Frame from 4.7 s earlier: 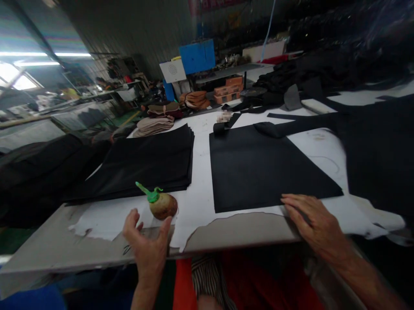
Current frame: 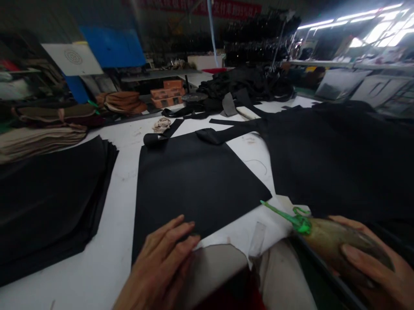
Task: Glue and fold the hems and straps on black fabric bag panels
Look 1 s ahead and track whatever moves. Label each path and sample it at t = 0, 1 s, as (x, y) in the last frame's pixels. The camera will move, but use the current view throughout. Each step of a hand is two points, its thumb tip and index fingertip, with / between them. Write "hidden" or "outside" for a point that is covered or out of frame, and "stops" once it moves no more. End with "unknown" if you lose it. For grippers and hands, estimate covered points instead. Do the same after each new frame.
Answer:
left hand: (185, 252)/(198, 237) (246, 249)/(237, 216)

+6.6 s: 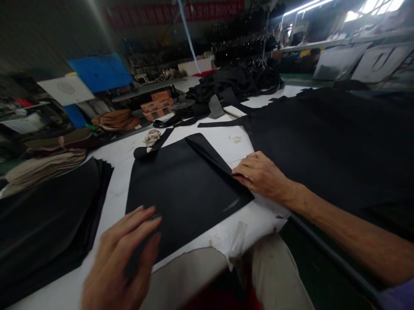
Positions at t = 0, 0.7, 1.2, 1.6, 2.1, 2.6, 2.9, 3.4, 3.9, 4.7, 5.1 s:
black fabric strap: (213, 159) (216, 170) (215, 171) (214, 171) (214, 170) (205, 173) stops
black fabric strap: (150, 150) (150, 150) (150, 150) (150, 150) (150, 150) (150, 150) (150, 150) (150, 150) (150, 150) (142, 167) (134, 202)
right hand: (236, 177)/(233, 175) (244, 181)/(234, 182) (237, 188)/(232, 184) (235, 196)/(231, 183) (236, 196)/(231, 184) (240, 194)/(232, 188) (241, 226)/(228, 212) (243, 224)/(230, 210) (221, 174)/(218, 172) (135, 168)/(140, 166) (144, 205)/(143, 206)

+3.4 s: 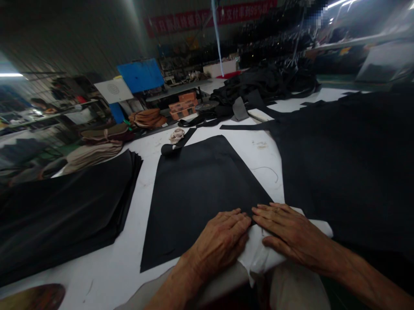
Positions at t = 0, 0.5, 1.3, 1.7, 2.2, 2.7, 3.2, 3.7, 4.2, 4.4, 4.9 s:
black fabric strap: (175, 146) (175, 146) (167, 161) (159, 194) (162, 207) stops
left hand: (245, 237)/(255, 223) (215, 231)/(225, 215) (132, 251)/(141, 237) (131, 246)/(138, 235) (135, 246)/(144, 236) (145, 253)/(160, 244) (153, 251)/(163, 237) (162, 252)/(163, 235) (160, 252)/(163, 234) (158, 254)/(167, 245) (156, 257)/(170, 249)
right hand: (266, 236)/(252, 218) (246, 179)/(242, 176) (161, 162)/(165, 160) (167, 198)/(166, 198) (177, 241)/(174, 241) (179, 245)/(174, 245) (181, 248)/(174, 248) (177, 243)/(179, 242) (177, 243)/(179, 241) (177, 242)/(179, 242) (178, 249)/(178, 242)

